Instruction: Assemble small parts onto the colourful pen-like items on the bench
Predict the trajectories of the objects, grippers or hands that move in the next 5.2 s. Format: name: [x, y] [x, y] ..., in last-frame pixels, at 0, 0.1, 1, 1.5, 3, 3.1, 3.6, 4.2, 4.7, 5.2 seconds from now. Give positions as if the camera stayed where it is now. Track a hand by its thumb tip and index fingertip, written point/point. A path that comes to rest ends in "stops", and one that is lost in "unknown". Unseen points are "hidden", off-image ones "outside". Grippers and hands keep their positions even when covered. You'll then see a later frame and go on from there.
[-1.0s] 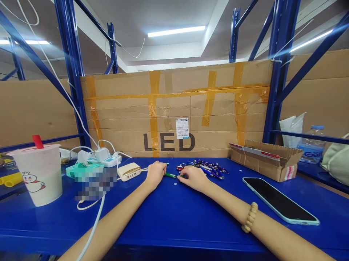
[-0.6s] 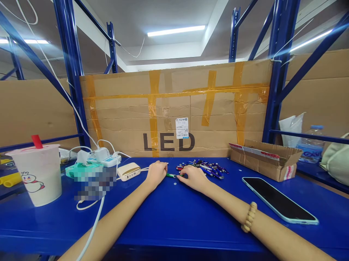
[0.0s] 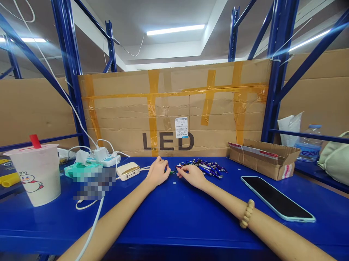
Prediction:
left hand: [168, 166]/[167, 170] [168, 166]/[168, 170] [167, 168]/[169, 169] [166, 167]/[170, 166] [170, 171]/[173, 172] [170, 171]/[174, 172] [164, 171]/[172, 172] [162, 169]/[172, 172] [163, 169]/[174, 169] [166, 169]/[168, 177]
right hand: [177, 167]/[178, 177] [178, 167]/[178, 177] [179, 165]/[177, 175] [179, 169]/[180, 178] [179, 178]/[181, 180] stops

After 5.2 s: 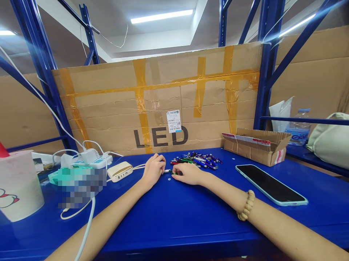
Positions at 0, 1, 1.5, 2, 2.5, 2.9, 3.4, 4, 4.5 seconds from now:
green pen: [167, 171] [167, 171] [168, 170] [168, 166] [170, 161] stops
left hand: [159, 166]/[162, 174] [157, 168]/[162, 173] [160, 164]/[165, 164] [171, 167]/[166, 171] [168, 165]/[171, 162] [166, 164]/[171, 162] [170, 162]/[172, 158] [169, 162]/[171, 161] [171, 163]/[174, 162]
right hand: [173, 176]/[175, 176] [173, 176]/[175, 176] [173, 170]/[176, 175] [177, 156]/[176, 164] [177, 156]/[174, 163] [175, 157]/[174, 164] [176, 155]/[174, 156] [172, 166]/[171, 167] [173, 161]/[172, 163]

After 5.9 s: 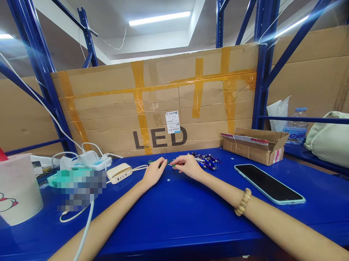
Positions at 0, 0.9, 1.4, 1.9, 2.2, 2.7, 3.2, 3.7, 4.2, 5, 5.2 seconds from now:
green pen: [170, 163] [169, 163] [170, 164] [170, 159] [165, 162] [166, 162] [170, 162] [169, 169] [169, 170] [155, 162] [155, 163]
left hand: [167, 160]/[165, 168] [168, 163]/[168, 165] [169, 163]/[169, 165] [171, 162]/[172, 170] [169, 160]/[169, 162] [169, 162]/[170, 162] [172, 162]/[175, 164] [172, 171]/[174, 169] [165, 171]/[174, 169] [150, 160]/[151, 155] [150, 164]/[151, 161]
right hand: [174, 166]/[169, 165] [173, 167]/[171, 164] [174, 166]/[176, 171] [173, 159]/[172, 165] [182, 153]/[181, 160] [175, 155]/[174, 159] [173, 157]/[172, 160] [179, 155]/[179, 157] [179, 161]/[179, 163] [174, 173]/[173, 172] [181, 169]/[178, 170]

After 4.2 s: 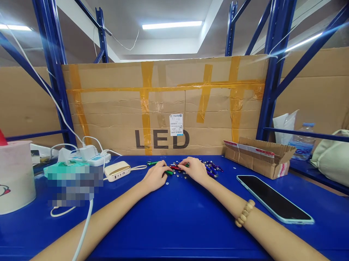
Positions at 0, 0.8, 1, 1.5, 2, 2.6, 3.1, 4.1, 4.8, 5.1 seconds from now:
green pen: [168, 173] [155, 163] [155, 164] [155, 164] [154, 166] [164, 174] [170, 173] [184, 175] stops
green pen: [153, 164] hidden hidden hidden hidden hidden hidden hidden [168, 176] [169, 176]
left hand: [164, 173]/[173, 172] [150, 160]/[151, 155] [149, 165]/[150, 162] [151, 165]/[153, 164] [151, 158]/[153, 162] [159, 157]/[162, 158] [162, 157]/[165, 161] [168, 178]/[176, 178] [173, 176]/[168, 178] [169, 178]/[165, 179]
right hand: [179, 164]/[180, 166] [174, 176]/[173, 175] [181, 173]/[177, 174] [179, 169]/[178, 171] [180, 169]/[178, 171] [167, 179]/[168, 175] [174, 160]/[174, 162] [178, 166]/[175, 167] [175, 170]/[174, 173] [178, 175]/[173, 170]

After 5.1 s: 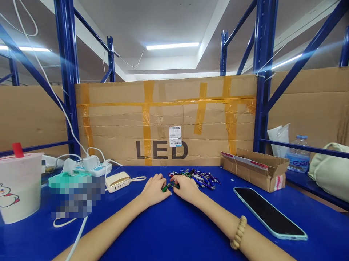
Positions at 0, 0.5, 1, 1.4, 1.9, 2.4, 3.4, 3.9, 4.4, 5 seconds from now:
green pen: [166, 187] [165, 182] [164, 180] [167, 180] [168, 179] [167, 175] [169, 175] [162, 179] [166, 180] [167, 178]
right hand: [176, 187]/[171, 182] [172, 176]/[170, 180] [167, 177]/[163, 177] [167, 183]/[166, 187] [167, 182]/[172, 191] [169, 176]/[172, 186] [173, 176]/[171, 172] [183, 173]/[182, 174] [173, 172]/[174, 179] [171, 173]/[172, 176]

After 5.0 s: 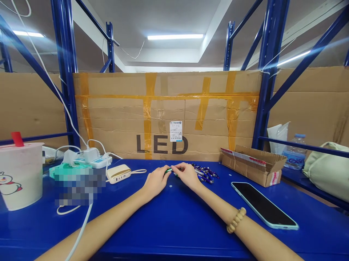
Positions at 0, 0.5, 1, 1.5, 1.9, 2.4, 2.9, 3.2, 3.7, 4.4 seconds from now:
green pen: [168, 171] [168, 172] [166, 174] [166, 176] [166, 176] [163, 177] hidden hidden hidden hidden
left hand: [170, 172]/[171, 172] [170, 172]/[172, 173] [171, 172]/[172, 174] [169, 177]/[169, 176] [165, 175]/[170, 174] [162, 178]/[166, 180] [166, 179]/[170, 176] [169, 180]/[171, 180] [159, 173]/[161, 173] [166, 178]/[169, 179]
right hand: [172, 166]/[172, 169] [172, 168]/[172, 170] [175, 166]/[175, 168] [175, 169]/[175, 171] [174, 169]/[174, 171] [174, 169]/[175, 171] [175, 172]/[175, 174] [178, 176]/[176, 176] [175, 178]/[174, 177] [179, 178]/[175, 174]

